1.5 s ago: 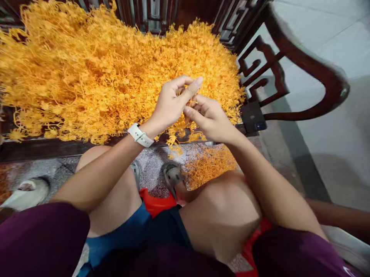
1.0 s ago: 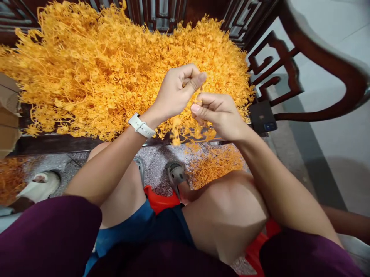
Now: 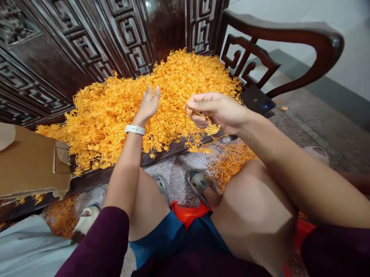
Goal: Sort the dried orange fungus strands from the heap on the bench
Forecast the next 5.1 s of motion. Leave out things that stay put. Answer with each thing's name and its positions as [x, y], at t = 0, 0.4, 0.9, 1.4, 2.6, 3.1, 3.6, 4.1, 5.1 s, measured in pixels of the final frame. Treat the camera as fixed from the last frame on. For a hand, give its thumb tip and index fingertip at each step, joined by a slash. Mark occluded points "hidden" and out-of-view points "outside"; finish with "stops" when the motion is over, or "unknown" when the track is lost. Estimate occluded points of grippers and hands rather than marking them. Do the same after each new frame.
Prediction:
branched orange strand: [202, 131] [208, 124] [233, 88] [244, 76] [182, 112] [177, 114] [170, 99] [185, 88] [208, 70]
left hand: [163, 87]/[163, 94] [163, 94]/[154, 93] [217, 134]/[210, 134] [216, 117]/[218, 107] [173, 94]/[177, 95] [174, 95]/[178, 97] [140, 90]/[143, 81] [155, 91]/[149, 89] [233, 191]/[237, 198]
right hand: [184, 102]/[195, 112] [192, 93]/[200, 102] [229, 48]/[225, 75] [242, 56]/[238, 61] [178, 86]/[182, 99] [178, 98]/[187, 102] [164, 82]/[166, 106] [187, 73]/[176, 89] [238, 5]/[205, 60]

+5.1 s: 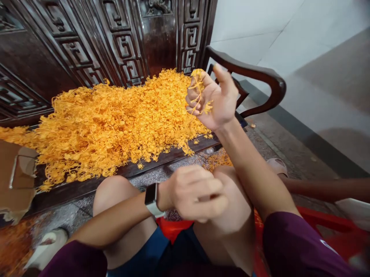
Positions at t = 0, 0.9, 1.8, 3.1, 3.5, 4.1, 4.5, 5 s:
branched orange strand: [199, 94] [169, 140] [178, 146] [167, 166] [145, 123] [178, 119] [166, 113] [165, 108]
left hand: [220, 201]/[223, 207] [163, 109]/[156, 115] [174, 117]/[172, 129] [153, 107]/[155, 122] [126, 99]/[125, 98] [179, 118]/[176, 122] [161, 113]/[158, 118] [164, 106]/[163, 111]
right hand: [223, 53]/[197, 86] [167, 96]/[165, 100] [165, 102]/[168, 118] [187, 95]/[186, 100] unknown

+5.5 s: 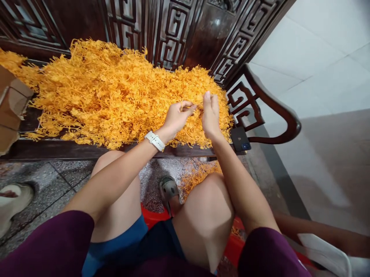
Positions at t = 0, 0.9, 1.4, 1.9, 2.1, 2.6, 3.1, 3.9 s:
tangled orange strand cluster: hidden [196, 122] [196, 154] [164, 118] [180, 123] [158, 93] [181, 105] [178, 103]
left hand: [197, 107]/[195, 110] [210, 121]/[203, 124] [209, 137]/[186, 141] [180, 80]/[170, 101] [196, 97]/[186, 112] [161, 70]/[157, 85] [187, 99]/[182, 101] [184, 99]/[181, 99]
right hand: [207, 93]/[199, 101] [208, 107]/[203, 122] [213, 108]/[210, 135] [240, 70]/[235, 76] [216, 82]/[205, 93] [196, 88]/[179, 102] [209, 86]/[200, 89] unknown

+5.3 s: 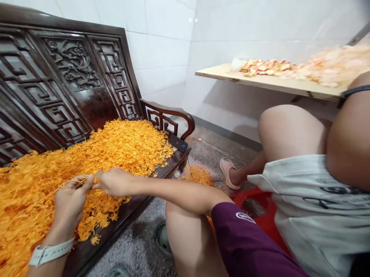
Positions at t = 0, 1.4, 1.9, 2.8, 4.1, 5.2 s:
tangled orange strand cluster: [84, 182] [51, 180] [79, 171] hidden hidden hidden
branched orange strand: hidden hidden hidden [38, 177] [87, 176] [65, 175]
left hand: [101, 179]/[94, 177] [30, 166]/[38, 165] [93, 169]/[82, 160] [44, 168]/[38, 167] [69, 160]/[78, 162] [46, 160]/[54, 173]
right hand: [98, 186]/[99, 181] [81, 186]/[83, 177] [81, 162]/[93, 163] outside/[104, 276] [88, 180]/[83, 166] [71, 245]/[107, 219]

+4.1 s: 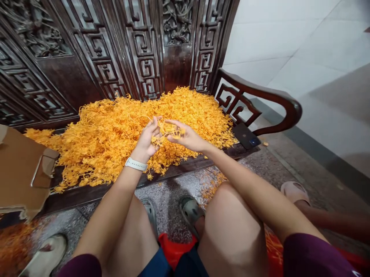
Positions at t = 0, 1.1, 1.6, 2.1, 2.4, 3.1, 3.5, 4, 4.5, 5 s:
branched orange strand: [165, 133] [148, 125] [143, 125] [176, 130] [151, 123] [133, 122] [152, 143] [147, 137] [151, 130] [169, 133]
left hand: [158, 114]/[161, 119] [141, 108]/[143, 121] [140, 110]/[146, 116] [178, 131]/[177, 138] [160, 118]/[160, 124] [141, 115]/[144, 119] [168, 131]/[169, 135] [155, 127]/[155, 128] [152, 121]/[156, 118] [166, 123]/[170, 119]
right hand: [168, 138]/[164, 124] [154, 182]/[176, 178] [180, 112]/[174, 124] [186, 108]/[187, 121] [164, 138]/[170, 141] [205, 97]/[197, 102] [190, 115]/[193, 125] [165, 163]/[159, 165] [199, 112]/[192, 117] [169, 142]/[169, 138]

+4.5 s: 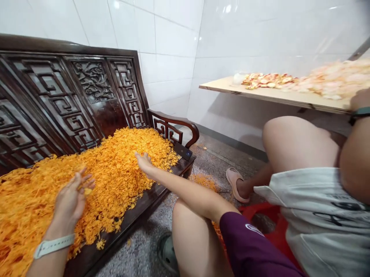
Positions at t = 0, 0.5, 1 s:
branched orange strand: [84, 181] [105, 176] [82, 174]
left hand: [83, 171]/[88, 166] [98, 167]/[105, 161] [75, 162]/[87, 160]
right hand: [130, 147]/[129, 151] [104, 186]/[106, 180] [94, 198]/[88, 208]

